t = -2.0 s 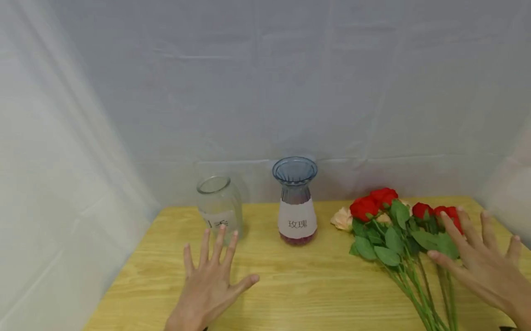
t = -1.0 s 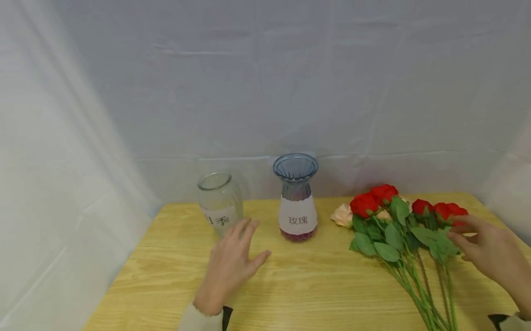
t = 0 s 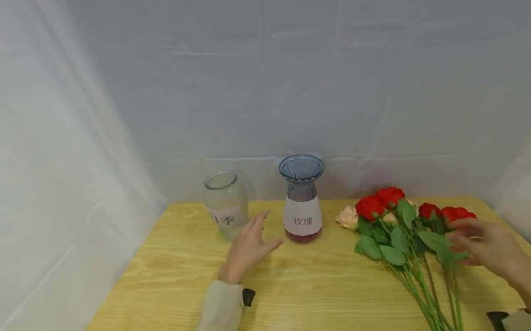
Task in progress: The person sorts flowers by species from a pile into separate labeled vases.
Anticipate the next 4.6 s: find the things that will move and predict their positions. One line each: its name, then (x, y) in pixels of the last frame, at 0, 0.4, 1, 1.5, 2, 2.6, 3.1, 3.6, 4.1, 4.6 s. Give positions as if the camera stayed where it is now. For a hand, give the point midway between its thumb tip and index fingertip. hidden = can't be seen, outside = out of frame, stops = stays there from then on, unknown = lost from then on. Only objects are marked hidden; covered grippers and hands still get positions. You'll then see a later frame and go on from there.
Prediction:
red rose with leafy stem: (405, 215) (405, 215) (405, 215) (405, 215) (405, 215) (405, 215) (405, 215) (405, 215) (403, 212) (403, 201)
left hand: (269, 222) (274, 223) (281, 223) stops
right hand: (435, 226) (433, 231) (423, 239) (417, 244) (414, 248) (413, 256) (411, 259) (409, 263) (408, 262) (404, 255)

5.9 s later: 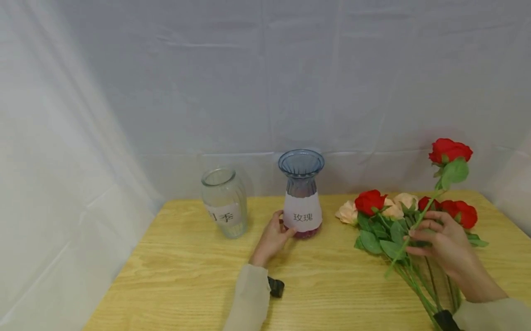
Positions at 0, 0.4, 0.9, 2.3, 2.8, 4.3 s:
red rose with leafy stem: (448, 176) (461, 173) (472, 170) (479, 153) (474, 147) (433, 135)
right hand: (403, 220) (406, 213) (405, 205) (400, 176) (391, 166) (360, 148)

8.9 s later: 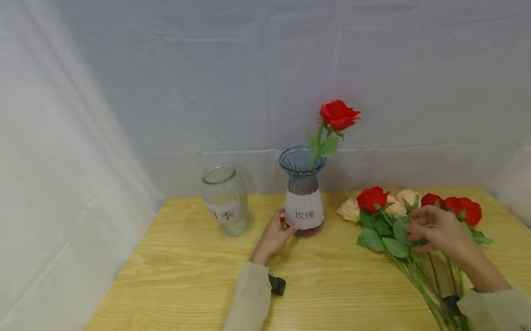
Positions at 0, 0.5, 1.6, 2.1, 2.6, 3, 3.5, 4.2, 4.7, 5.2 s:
red rose with leafy stem: (394, 229) (394, 229) (394, 229) (394, 229) (394, 229) (394, 228) (402, 218) (422, 196) (427, 183) (436, 176)
right hand: (395, 217) (407, 229) (409, 261) (406, 274) unknown

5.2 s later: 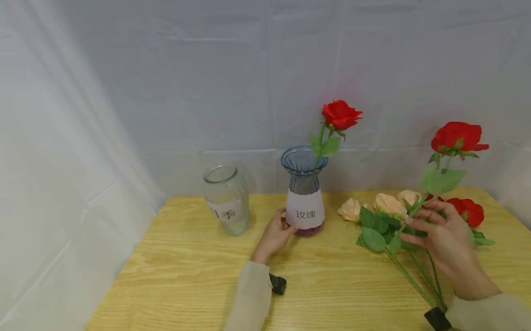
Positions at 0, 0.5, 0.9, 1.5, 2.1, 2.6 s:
red rose with leafy stem: (438, 179) (450, 178) (446, 175) (434, 166) (435, 151) (423, 132)
right hand: (406, 209) (408, 201) (398, 195) (384, 187) (377, 170) (367, 151)

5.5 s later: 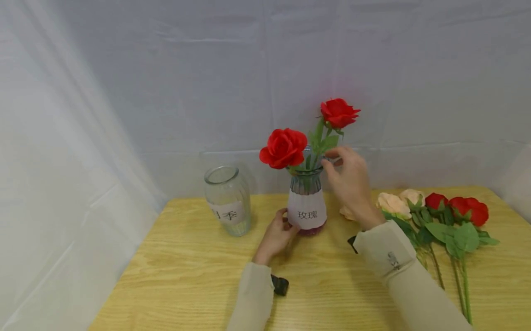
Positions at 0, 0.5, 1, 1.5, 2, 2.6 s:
right hand: (316, 160) (340, 172) (359, 184) (379, 195) (398, 207) (419, 215)

